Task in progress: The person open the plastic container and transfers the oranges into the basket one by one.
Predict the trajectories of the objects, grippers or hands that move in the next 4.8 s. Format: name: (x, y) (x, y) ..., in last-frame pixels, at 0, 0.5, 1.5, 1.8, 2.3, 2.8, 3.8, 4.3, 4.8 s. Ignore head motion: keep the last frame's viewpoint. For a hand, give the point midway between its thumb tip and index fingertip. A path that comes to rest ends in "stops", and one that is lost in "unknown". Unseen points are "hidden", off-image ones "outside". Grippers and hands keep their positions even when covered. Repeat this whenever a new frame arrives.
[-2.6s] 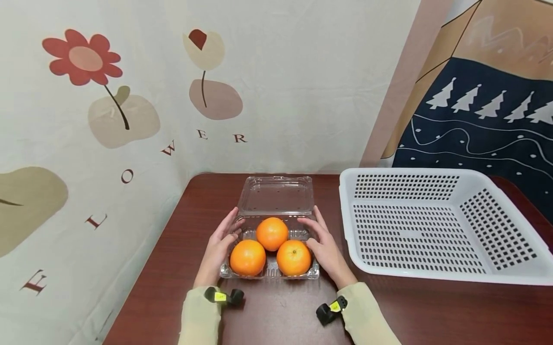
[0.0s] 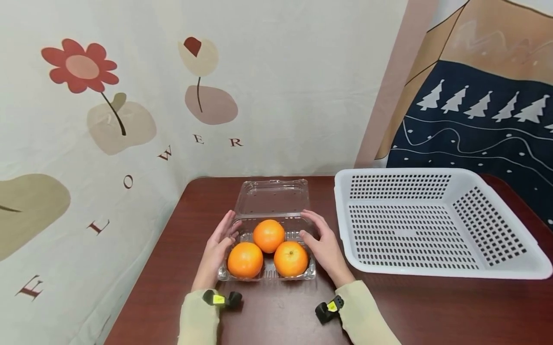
right hand: (293, 224) (291, 226) (279, 237) (277, 243) (275, 247) (273, 248) (275, 247) (271, 252) (271, 257)

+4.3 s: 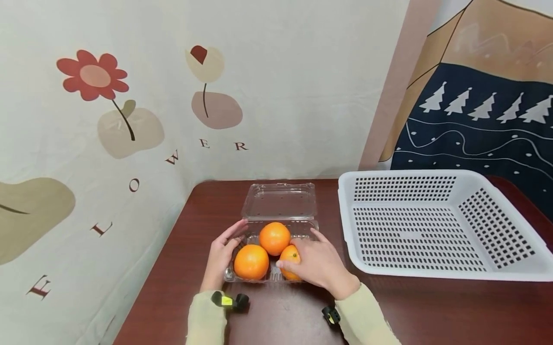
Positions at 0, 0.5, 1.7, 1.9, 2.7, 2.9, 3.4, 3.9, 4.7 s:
right hand: (276, 254) (276, 260) (278, 254) (278, 256) (271, 257) (270, 259) stops

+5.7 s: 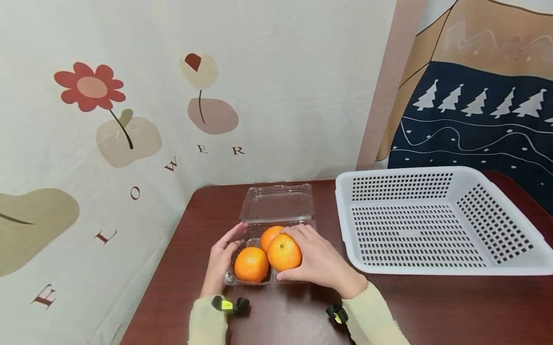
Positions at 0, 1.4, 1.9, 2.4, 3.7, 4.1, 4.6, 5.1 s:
orange: (285, 253) (288, 242) (296, 233) (300, 230) (317, 222) (318, 223) (333, 217) (339, 217)
right hand: (271, 257) (273, 246) (283, 237) (287, 234) (303, 226) (305, 226) (321, 219) (330, 215)

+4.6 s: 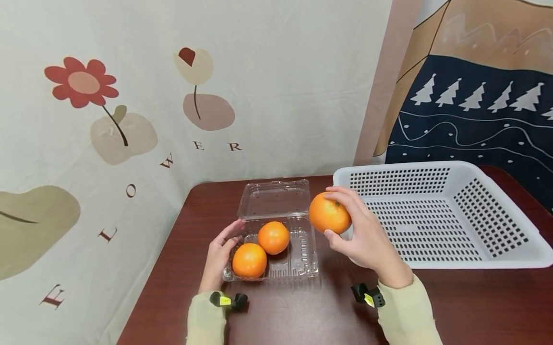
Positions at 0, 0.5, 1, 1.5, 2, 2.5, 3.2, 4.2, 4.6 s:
orange: (330, 214) (336, 213) (341, 211) (340, 210) (343, 206) (351, 202) (371, 197) (388, 182) (388, 178)
right hand: (318, 216) (327, 212) (331, 211) (331, 210) (333, 206) (339, 203) (363, 195) (377, 178) (378, 174)

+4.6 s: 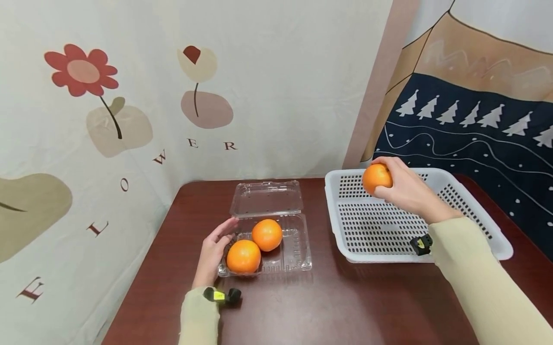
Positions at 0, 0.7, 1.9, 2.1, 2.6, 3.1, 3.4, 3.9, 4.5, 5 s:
orange: (378, 179) (377, 178) (375, 182) (373, 185) (377, 189) (382, 192) (387, 195) (387, 197) (389, 198) (390, 200)
right hand: (369, 175) (369, 174) (363, 177) (362, 182) (367, 184) (372, 186) (374, 189) (375, 192) (377, 192) (379, 195)

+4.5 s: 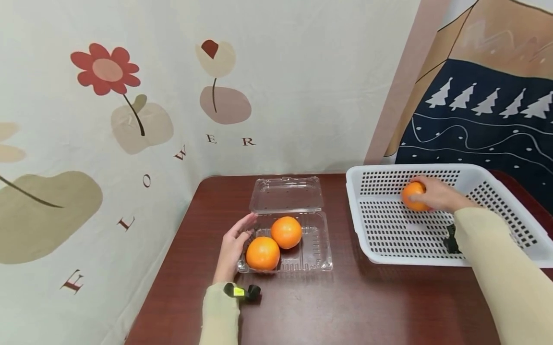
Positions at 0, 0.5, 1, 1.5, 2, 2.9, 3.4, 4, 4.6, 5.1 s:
right hand: (403, 190) (405, 193) (404, 195) (402, 196) (401, 198) (395, 184) (390, 178) (375, 180) (350, 185) (333, 192)

